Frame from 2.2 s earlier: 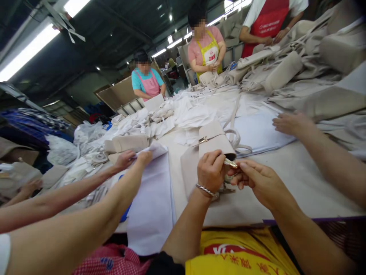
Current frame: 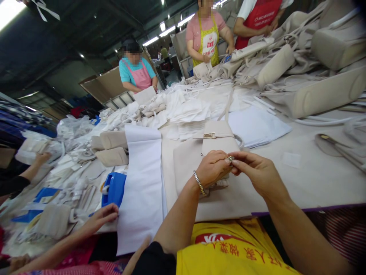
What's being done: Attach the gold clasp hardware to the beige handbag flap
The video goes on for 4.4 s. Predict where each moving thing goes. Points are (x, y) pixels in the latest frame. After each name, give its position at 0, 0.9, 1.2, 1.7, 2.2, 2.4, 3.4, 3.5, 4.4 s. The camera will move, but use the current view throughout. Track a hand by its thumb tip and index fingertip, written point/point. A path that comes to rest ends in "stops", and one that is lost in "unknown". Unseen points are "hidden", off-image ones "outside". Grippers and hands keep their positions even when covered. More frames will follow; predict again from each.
left hand: (229, 160)/(232, 168) (233, 160)/(235, 164) (236, 162)/(237, 166) (234, 158)/(237, 163) (231, 155)/(234, 158) (230, 154)/(233, 158) (232, 155)/(235, 160) (231, 155)/(234, 160) (230, 158)/(230, 157)
right hand: (233, 161)/(230, 155) (237, 157)/(233, 155) (237, 158)/(236, 159) (239, 157)/(235, 157) (233, 157)/(232, 156) (233, 156)/(231, 156) (237, 156)/(236, 157) (236, 156)/(235, 157) (233, 153)/(233, 154)

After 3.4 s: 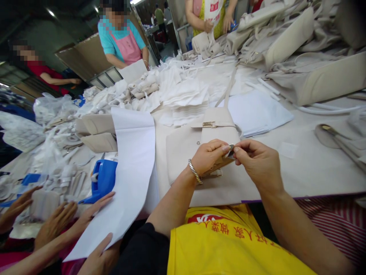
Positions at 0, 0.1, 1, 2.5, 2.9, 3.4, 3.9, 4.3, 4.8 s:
left hand: (230, 147)/(232, 152) (228, 147)/(231, 152) (227, 151)/(227, 148) (229, 153)/(229, 150) (222, 152)/(227, 150) (220, 148)/(222, 149) (219, 147)/(222, 150) (220, 149)/(224, 152) (197, 125)/(191, 120)
right hand: (234, 148)/(233, 149) (234, 148)/(232, 149) (231, 145)/(231, 145) (233, 146)/(232, 147) (228, 153)/(227, 154) unknown

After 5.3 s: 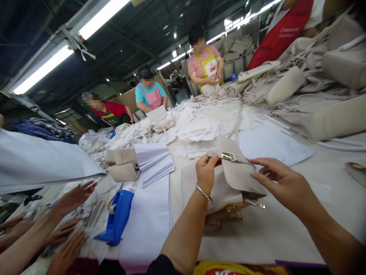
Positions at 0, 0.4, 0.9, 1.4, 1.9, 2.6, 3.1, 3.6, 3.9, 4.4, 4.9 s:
left hand: (218, 155)/(220, 157) (228, 163)/(233, 163) (249, 176)/(255, 170) (232, 170)/(237, 166) (227, 172)/(230, 169) (212, 169)/(215, 169) (212, 165)/(215, 168) (233, 157)/(236, 159) (237, 152)/(240, 155) (230, 211)/(226, 191) (209, 182)/(210, 186)
right hand: (253, 173)/(251, 162) (236, 162)/(234, 162) (255, 169)/(258, 174) (260, 166)/(259, 166) (248, 156)/(249, 157) (235, 163)/(229, 163) unknown

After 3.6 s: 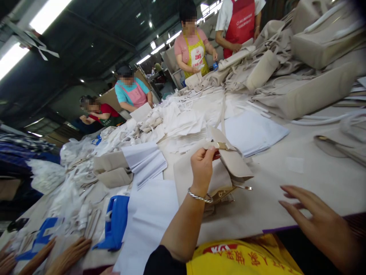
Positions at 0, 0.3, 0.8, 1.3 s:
beige handbag with gold clasp: (209, 174) (206, 176) (206, 173) (201, 174)
left hand: (214, 148)/(218, 149) (218, 142)/(222, 144) (219, 197)/(214, 180) (197, 174)/(198, 178)
right hand: (282, 199)/(280, 188) (241, 167)/(240, 155) (247, 164)/(246, 167) (229, 163)/(226, 150)

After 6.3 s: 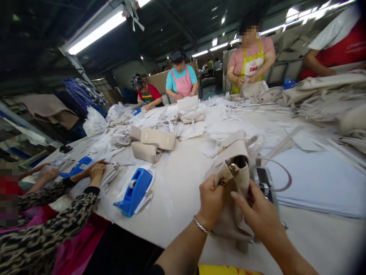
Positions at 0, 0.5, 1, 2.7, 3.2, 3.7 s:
beige handbag with gold clasp: (233, 187) (244, 185) (254, 210) (231, 218) (222, 168) (222, 215)
left hand: (223, 183)/(226, 182) (270, 220)/(269, 196) (222, 189)/(231, 188) (204, 184)/(201, 180) (187, 180)/(199, 180) (191, 183)/(197, 180)
right hand: (234, 192)/(241, 178) (264, 197)/(268, 197) (296, 192)/(290, 186) (267, 202)/(259, 197) unknown

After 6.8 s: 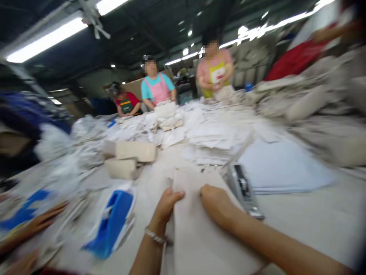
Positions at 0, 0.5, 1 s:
beige handbag with gold clasp: (206, 225) (203, 217) (201, 208)

